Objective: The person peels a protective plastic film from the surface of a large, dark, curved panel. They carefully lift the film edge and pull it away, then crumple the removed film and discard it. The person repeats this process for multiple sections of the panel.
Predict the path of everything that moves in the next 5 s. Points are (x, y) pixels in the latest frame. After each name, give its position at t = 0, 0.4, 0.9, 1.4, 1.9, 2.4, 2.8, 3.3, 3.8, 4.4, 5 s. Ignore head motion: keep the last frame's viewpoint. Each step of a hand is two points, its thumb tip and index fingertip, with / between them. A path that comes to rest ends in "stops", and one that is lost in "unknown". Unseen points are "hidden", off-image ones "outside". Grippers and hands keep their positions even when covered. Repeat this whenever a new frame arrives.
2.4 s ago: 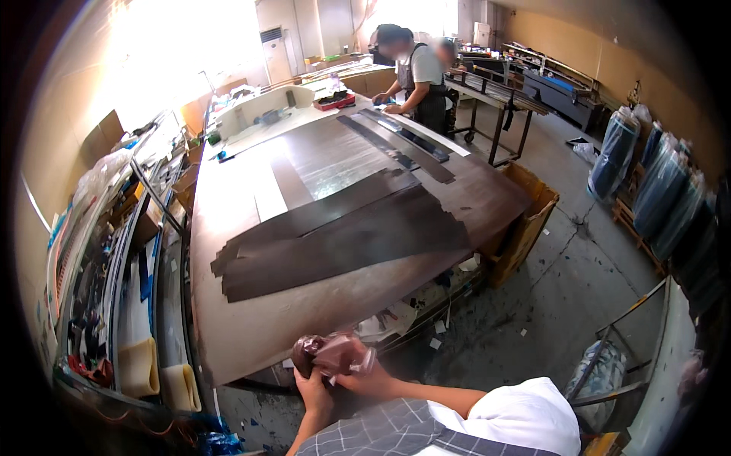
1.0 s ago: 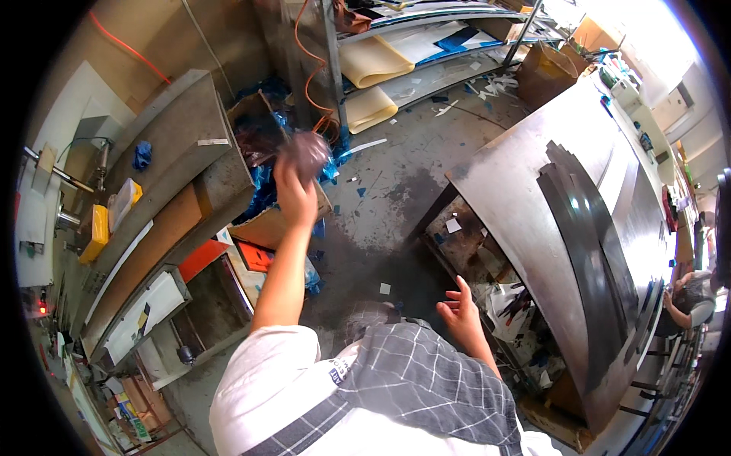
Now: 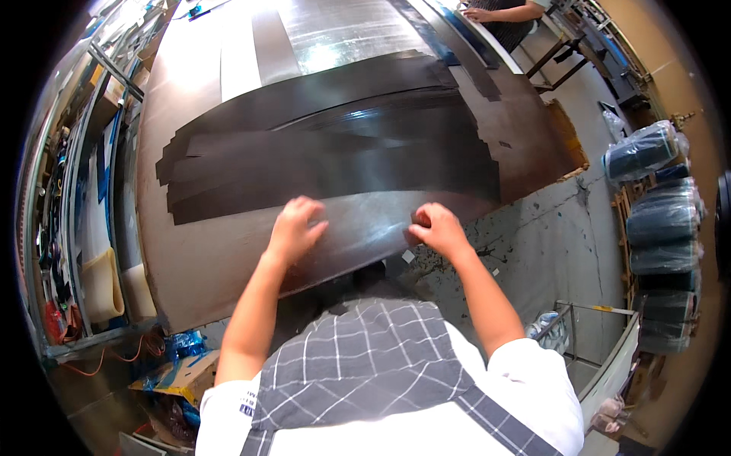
stack of long dark glossy strips: (333, 169) (354, 171) (366, 185) (363, 219) (326, 91) (337, 82) stops
stack of long dark glossy strips: (343, 123) (343, 123) (343, 123) (343, 123) (343, 123) (343, 123) (349, 137) (349, 142) (360, 144) stops
left hand: (324, 227)/(319, 212) (343, 183)/(347, 136) (337, 183)/(339, 146) (300, 222)/(298, 215) (275, 104)/(268, 95) (325, 161)/(320, 136) (325, 158)/(323, 129) (286, 159)/(283, 149) (286, 117)/(290, 87) (330, 199)/(326, 154) (393, 172)/(404, 158)
right hand: (411, 230)/(420, 219) (412, 169)/(418, 143) (421, 181)/(419, 173) (434, 193)/(429, 191) (388, 73)/(380, 70) (393, 144)/(391, 123) (393, 139)/(393, 119) (400, 121)/(402, 115) (371, 90)/(372, 69) (399, 166)/(407, 132) (503, 155)/(505, 154)

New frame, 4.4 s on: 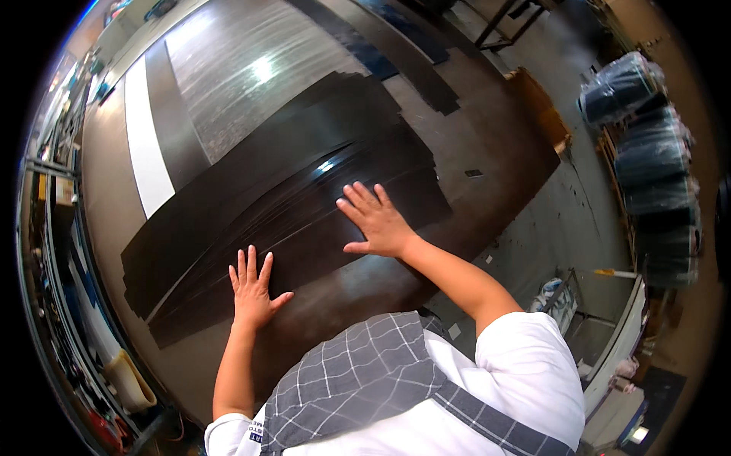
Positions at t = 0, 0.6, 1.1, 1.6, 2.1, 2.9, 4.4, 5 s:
stack of long dark glossy strips: (306, 237) (306, 237) (302, 240) (312, 244) (308, 247) (312, 259) stops
small dark blade: (473, 173) (468, 174) (465, 207) (446, 202) (448, 202) (436, 236) (426, 212) (436, 232)
left hand: (290, 298)/(268, 253) (345, 252)/(352, 232) (351, 251)/(348, 244) (406, 253)/(411, 231) (407, 254)/(411, 235) (389, 228)/(392, 217) (400, 249)/(405, 208) (386, 221)/(397, 207)
right hand: (349, 243)/(347, 199) (472, 177)/(473, 174) (461, 211)/(463, 209) (439, 206)/(439, 208) (435, 210)/(437, 213) (439, 230)/(434, 229) (424, 212)/(422, 208) (432, 232)/(433, 234)

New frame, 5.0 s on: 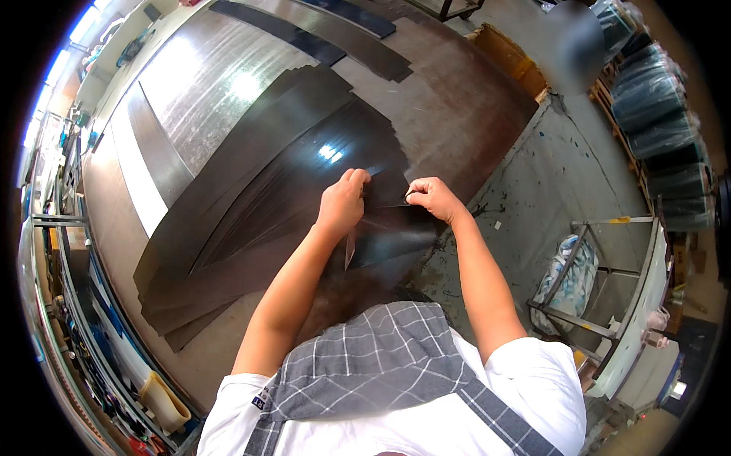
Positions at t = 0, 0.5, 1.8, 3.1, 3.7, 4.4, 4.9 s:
small dark blade: (408, 196) (401, 170) (398, 180) (394, 169) (397, 172) (384, 173) (395, 179)
bunch of translucent pinkish film strips: (352, 237) (362, 260) (367, 253) (360, 260) (365, 243) (353, 255) (356, 253)
left hand: (356, 195)/(364, 179) (368, 215)/(380, 193) (371, 226)/(382, 193) (371, 210)/(384, 190) (371, 212)/(384, 180) (369, 203)/(380, 187) (370, 205)/(383, 190)
right hand: (407, 198)/(409, 200) (406, 169)/(405, 171) (401, 180)/(398, 177) (398, 176)/(399, 178) (405, 167)/(402, 169) (391, 174)/(394, 177) (393, 184)/(395, 187)

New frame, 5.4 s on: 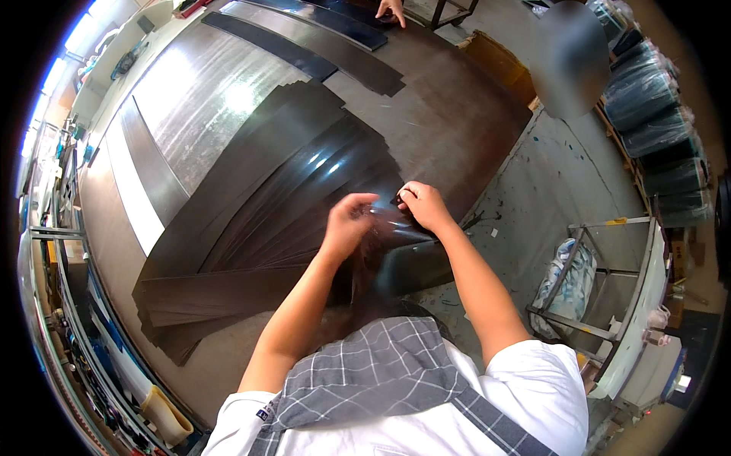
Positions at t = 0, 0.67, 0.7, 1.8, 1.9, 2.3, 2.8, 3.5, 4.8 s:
small dark blade: (399, 199) (406, 180) (404, 182) hidden hidden (397, 174) (395, 189) (397, 184) (389, 175)
bunch of translucent pinkish film strips: (370, 249) (357, 282) (357, 282) (362, 239) (360, 246) (363, 276) (363, 278) (355, 221) (363, 247)
left hand: (370, 219)/(372, 200) (376, 232)/(387, 211) (376, 232)/(387, 211) (350, 201)/(348, 190) (357, 202)/(355, 201) (372, 224)/(381, 202) (373, 230)/(385, 211) (346, 201)/(340, 171) (366, 216)/(385, 192)
right hand: (402, 190)/(400, 194) (410, 183)/(412, 187) (404, 190)/(407, 195) (394, 190)/(397, 193) (394, 185)/(397, 190) (399, 174)/(399, 175) (399, 194)/(401, 197) (395, 180)/(393, 185) (392, 169)/(392, 168)

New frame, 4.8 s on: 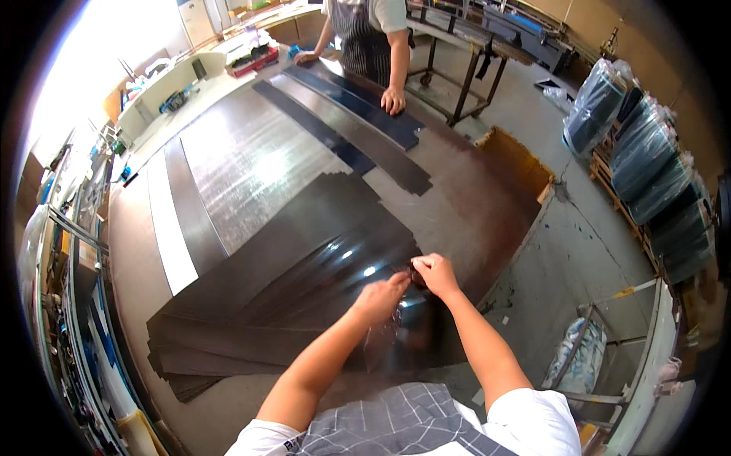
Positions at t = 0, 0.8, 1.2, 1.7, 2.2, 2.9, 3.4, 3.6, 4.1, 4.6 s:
small dark blade: (412, 266) (423, 251) (418, 256) (414, 263) (417, 242) (417, 266) hidden hidden hidden (407, 255)
bunch of translucent pinkish film strips: (384, 327) (382, 326) (384, 331) (392, 310) (383, 325) (395, 299) (388, 314) (385, 322) (385, 298) (384, 326)
left hand: (389, 300)/(407, 280) (383, 289)/(396, 269) (389, 296)/(401, 283) (386, 286)/(390, 274) (380, 286)/(391, 267) (389, 281)/(394, 261) (383, 289)/(396, 274) (385, 290)/(398, 279) (376, 273)/(374, 259) (383, 291)/(393, 272)

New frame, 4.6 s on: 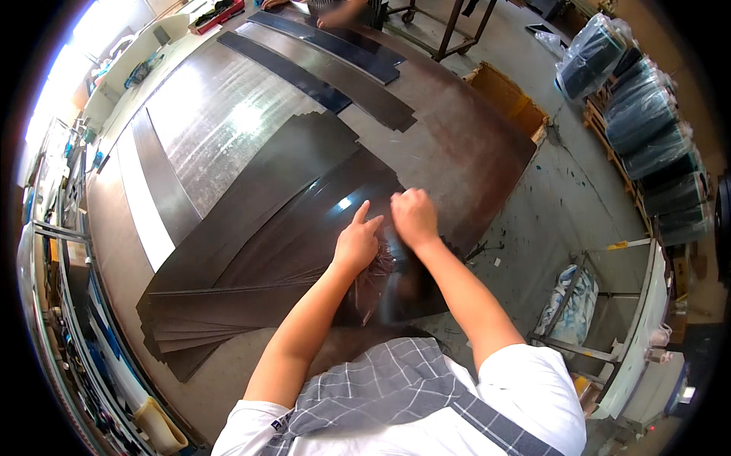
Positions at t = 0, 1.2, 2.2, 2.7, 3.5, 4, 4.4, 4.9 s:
small dark blade: (393, 198) (398, 213) (395, 213) (393, 225) (434, 169) stops
bunch of translucent pinkish film strips: (372, 277) (374, 252) (382, 287) (383, 277) (367, 245) (311, 257) (151, 359) (193, 375)
left hand: (369, 238)/(379, 217) (364, 221)/(359, 210) (379, 250)/(387, 232) (380, 248)/(387, 233) (349, 215)/(342, 208) (271, 241)/(267, 243) (73, 391)/(73, 381) (215, 436)/(214, 421)
right hand: (396, 201)/(399, 203) (397, 215)/(397, 216) (400, 215)/(404, 220) (397, 227)/(398, 225) (391, 227)/(399, 194) (371, 257)/(378, 209) (384, 250)/(390, 205) (318, 277)/(336, 232)

